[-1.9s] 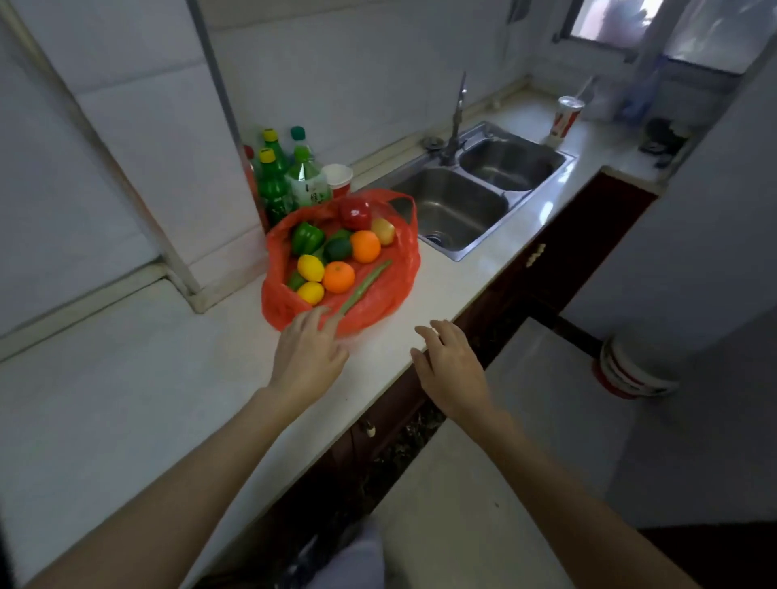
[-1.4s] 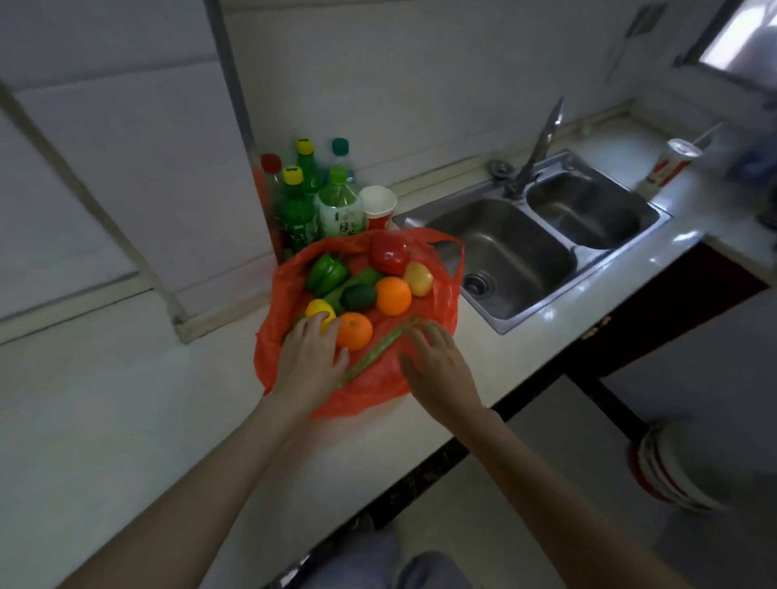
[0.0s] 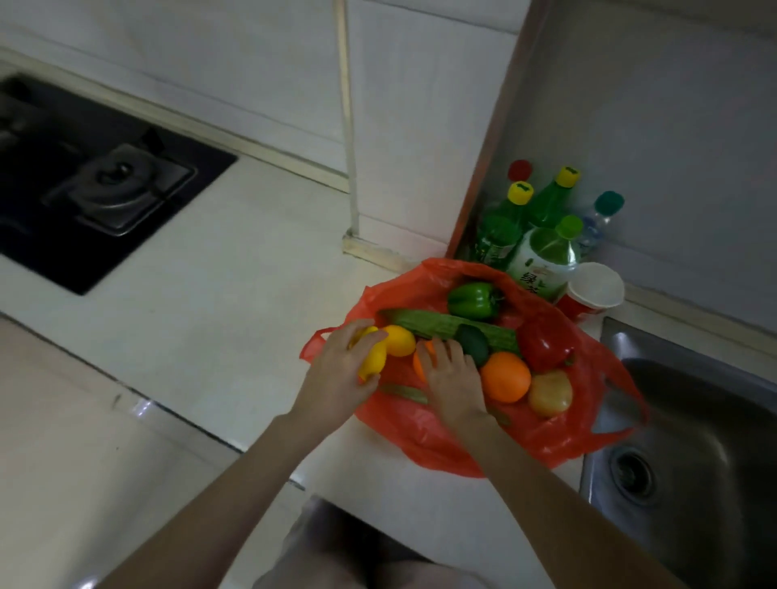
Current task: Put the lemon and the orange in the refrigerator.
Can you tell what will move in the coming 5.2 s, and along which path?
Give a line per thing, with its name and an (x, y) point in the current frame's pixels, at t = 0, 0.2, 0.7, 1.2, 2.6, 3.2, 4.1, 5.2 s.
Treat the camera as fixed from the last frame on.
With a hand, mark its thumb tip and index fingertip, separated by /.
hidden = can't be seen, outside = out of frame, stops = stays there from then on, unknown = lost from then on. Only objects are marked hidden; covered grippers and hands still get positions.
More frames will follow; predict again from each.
yellow lemon: (373, 355) (368, 365) (289, 349) outside outside outside outside outside
orange: (427, 359) (426, 365) (386, 337) (14, 352) outside outside outside outside
left hand: (373, 379)/(385, 334) (369, 389)/(380, 345) (300, 371)/(294, 323) outside outside outside outside outside
right hand: (436, 402)/(431, 362) (436, 404)/(430, 361) (379, 364)/(385, 309) (18, 387)/outside outside outside outside outside

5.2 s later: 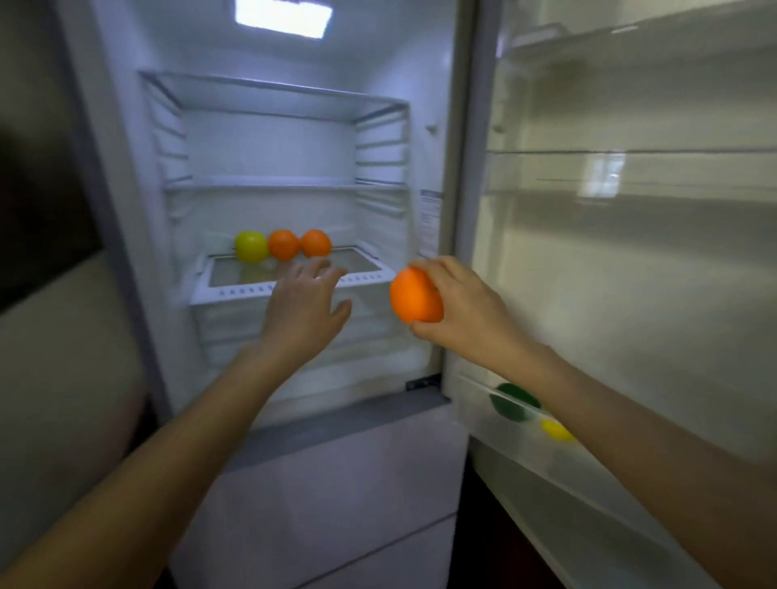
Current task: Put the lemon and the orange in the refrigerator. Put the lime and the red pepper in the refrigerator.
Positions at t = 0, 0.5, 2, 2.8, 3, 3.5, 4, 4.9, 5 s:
orange: (416, 296) (352, 250) (346, 249) (346, 249) (346, 249) hidden hidden hidden hidden
left hand: (349, 301)/(344, 269) (297, 274)/(289, 254) (290, 285)/(280, 270) (534, 417)/(522, 373) outside/(757, 465) unknown
right hand: (412, 323)/(411, 260) (348, 266)/(351, 224) (351, 265)/(357, 246) (673, 452)/(678, 398) outside unknown

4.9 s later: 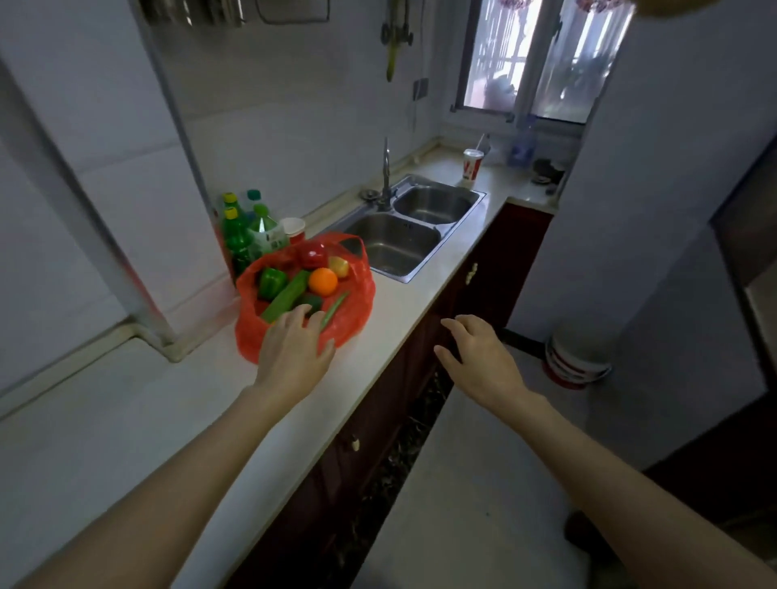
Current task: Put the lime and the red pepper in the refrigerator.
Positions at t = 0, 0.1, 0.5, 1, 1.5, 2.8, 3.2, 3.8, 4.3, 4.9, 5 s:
dark green lime: (310, 301) (310, 301) (310, 301) (310, 301) (310, 301) (311, 302) (308, 299) (267, 418) outside hidden hidden
red bell pepper: (312, 254) (312, 254) (312, 254) (312, 254) (312, 254) (334, 244) (328, 253) (264, 331) outside hidden hidden
left hand: (330, 338)/(320, 312) (337, 338)/(328, 314) (336, 326)/(326, 309) (316, 299)/(306, 299) (329, 301)/(317, 305) (319, 306)/(299, 294) (319, 299)/(297, 292) (285, 406)/(247, 410) outside unknown
right hand: (438, 342)/(447, 313) (444, 332)/(450, 307) (408, 298)/(408, 280) (355, 276)/(349, 262) (340, 270)/(328, 258) (343, 252)/(323, 235) (338, 261)/(318, 243) (288, 339)/(241, 320) outside unknown

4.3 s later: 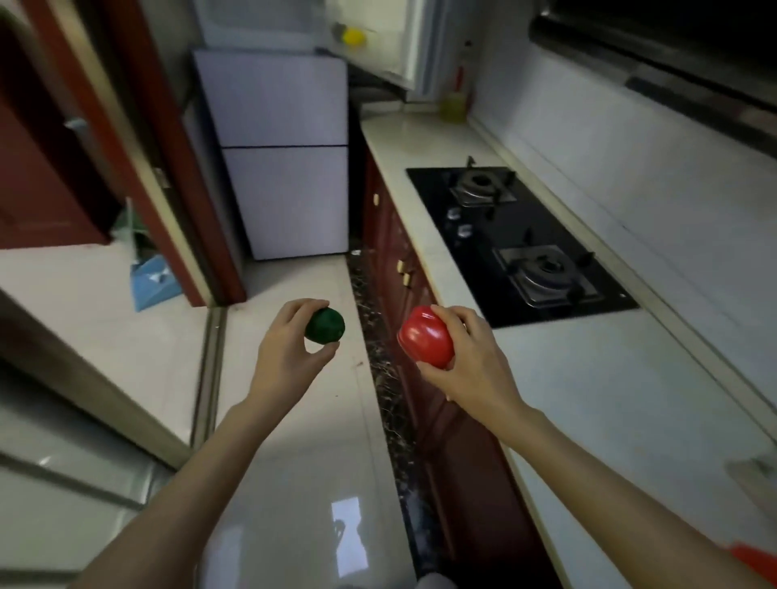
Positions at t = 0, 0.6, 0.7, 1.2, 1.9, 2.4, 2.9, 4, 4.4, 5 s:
dark green lime: (324, 325) (254, 160) (258, 137) (233, 63) outside (368, 12) (368, 39) hidden hidden hidden
red bell pepper: (425, 338) (332, 148) (329, 127) (290, 55) outside outside outside outside outside outside
left hand: (335, 346)/(329, 305) (264, 173)/(254, 142) (267, 148)/(257, 118) (240, 72)/(232, 47) (323, 4)/outside (364, 21)/(376, 6) (364, 46)/(376, 42) outside outside outside
right hand: (417, 363)/(432, 304) (330, 174)/(336, 132) (327, 151)/(333, 112) (294, 79)/(298, 46) (359, 12)/outside (373, 13)/outside (367, 14)/outside outside outside outside

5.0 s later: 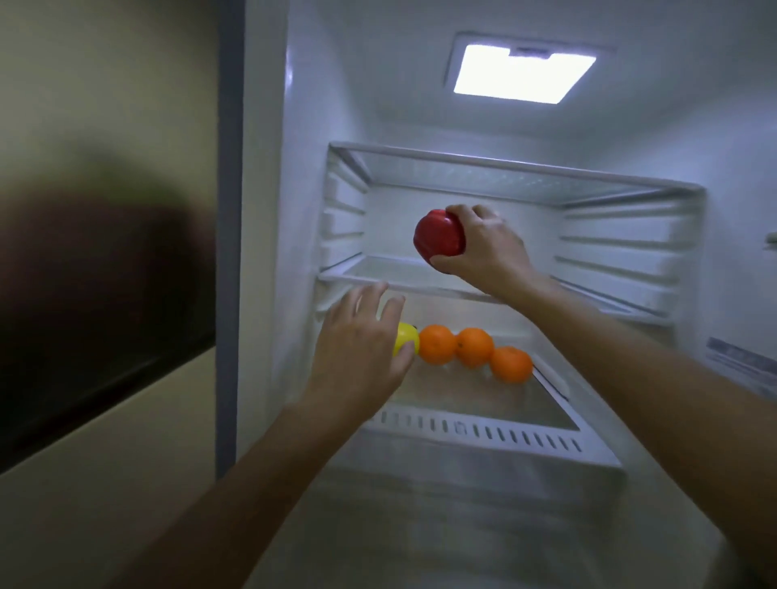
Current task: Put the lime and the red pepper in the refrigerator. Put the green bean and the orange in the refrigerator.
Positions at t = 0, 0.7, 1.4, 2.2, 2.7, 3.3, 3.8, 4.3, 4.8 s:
red bell pepper: (438, 237) (398, 243) (390, 270) (390, 270) hidden hidden hidden hidden hidden
left hand: (406, 345)/(393, 306) (395, 336)/(383, 288) (416, 387)/(399, 332) unknown
right hand: (432, 257)/(448, 210) (388, 255)/(397, 221) (462, 282)/(471, 251) unknown

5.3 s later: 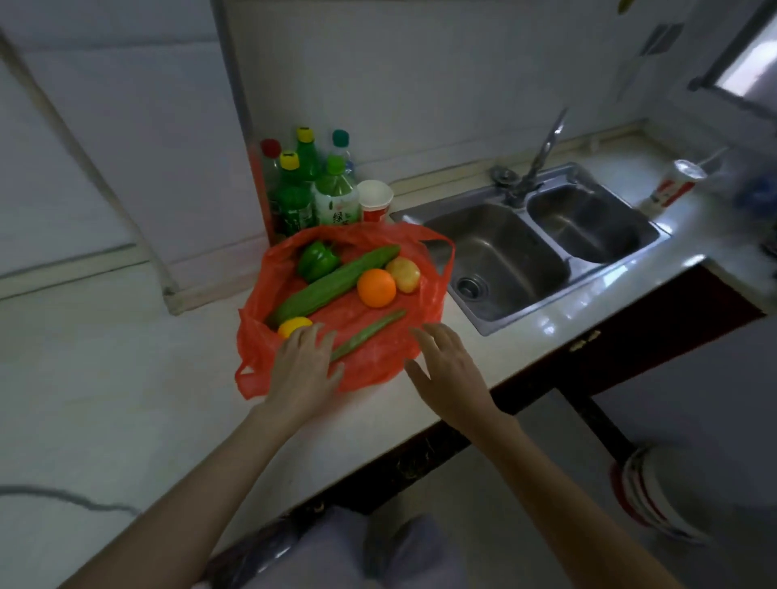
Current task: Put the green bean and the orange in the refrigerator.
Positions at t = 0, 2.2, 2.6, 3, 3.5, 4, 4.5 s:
flat green bean: (367, 334) (343, 241) (189, 418) hidden hidden hidden hidden
orange: (376, 288) (376, 281) (310, 344) outside hidden hidden hidden
left hand: (340, 370)/(331, 337) (342, 272)/(324, 258) (214, 475)/(169, 471) unknown
right hand: (406, 360)/(414, 331) (384, 301)/(363, 264) (320, 369)/(282, 316) outside unknown

